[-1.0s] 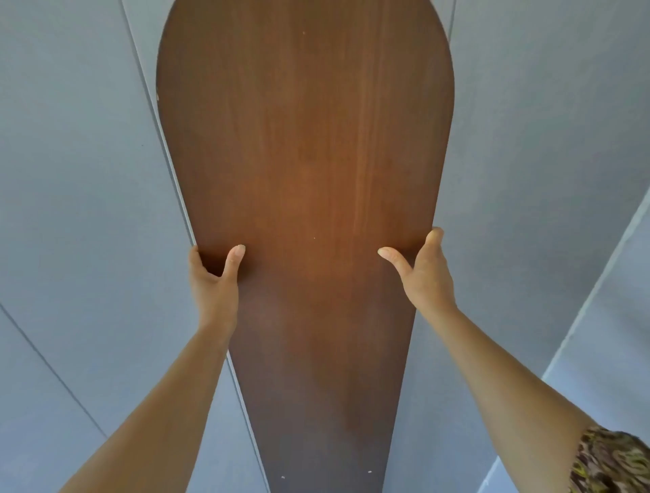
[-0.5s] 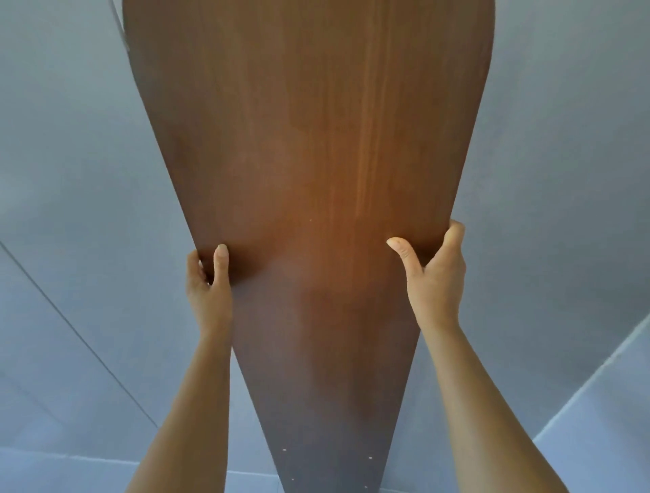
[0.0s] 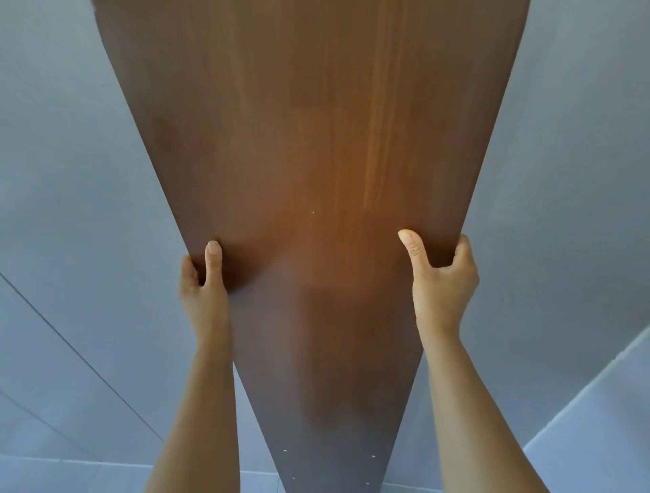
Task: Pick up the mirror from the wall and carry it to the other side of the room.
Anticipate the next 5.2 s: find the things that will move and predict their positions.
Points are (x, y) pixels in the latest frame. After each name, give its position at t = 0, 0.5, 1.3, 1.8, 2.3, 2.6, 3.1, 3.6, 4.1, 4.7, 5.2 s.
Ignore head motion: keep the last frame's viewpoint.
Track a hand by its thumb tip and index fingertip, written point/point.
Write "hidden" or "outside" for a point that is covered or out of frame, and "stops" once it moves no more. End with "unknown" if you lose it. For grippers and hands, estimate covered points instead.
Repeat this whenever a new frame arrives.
tall arched mirror with brown wooden back: (320, 239) (315, 252) (431, 286) outside hidden hidden hidden hidden hidden hidden hidden
left hand: (212, 242)/(209, 277) (199, 251)/(198, 289) (296, 226)/(282, 272) (480, 316)/(440, 365) outside unknown
right hand: (404, 226)/(429, 231) (405, 260)/(436, 262) (589, 354)/(631, 371) unknown

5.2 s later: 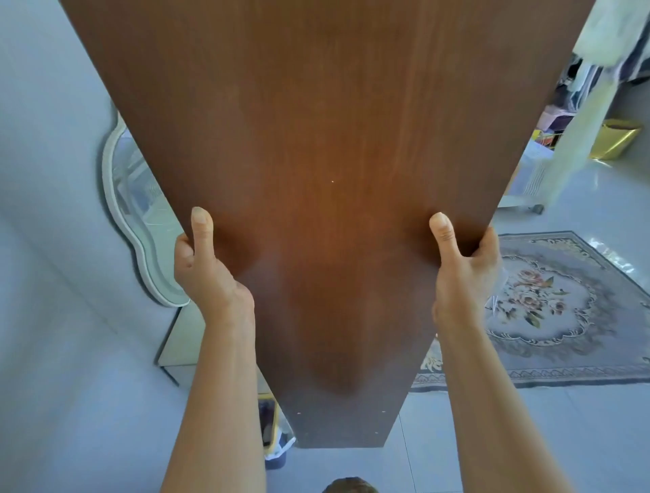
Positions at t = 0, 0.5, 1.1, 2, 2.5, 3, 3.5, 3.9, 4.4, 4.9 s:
tall arched mirror with brown wooden back: (333, 213) (329, 193) (325, 197) (300, 212) (185, 286) outside outside outside outside outside
left hand: (195, 212)/(208, 235) (212, 182)/(216, 211) (210, 189)/(203, 214) (334, 241)/(224, 169) (310, 369)/(136, 192) outside outside outside outside outside
right hand: (440, 212)/(454, 216) (417, 190)/(434, 196) (419, 204)/(433, 207) (388, 289)/(426, 309) (312, 407)/(341, 411) (143, 492)/(213, 460) outside outside outside outside

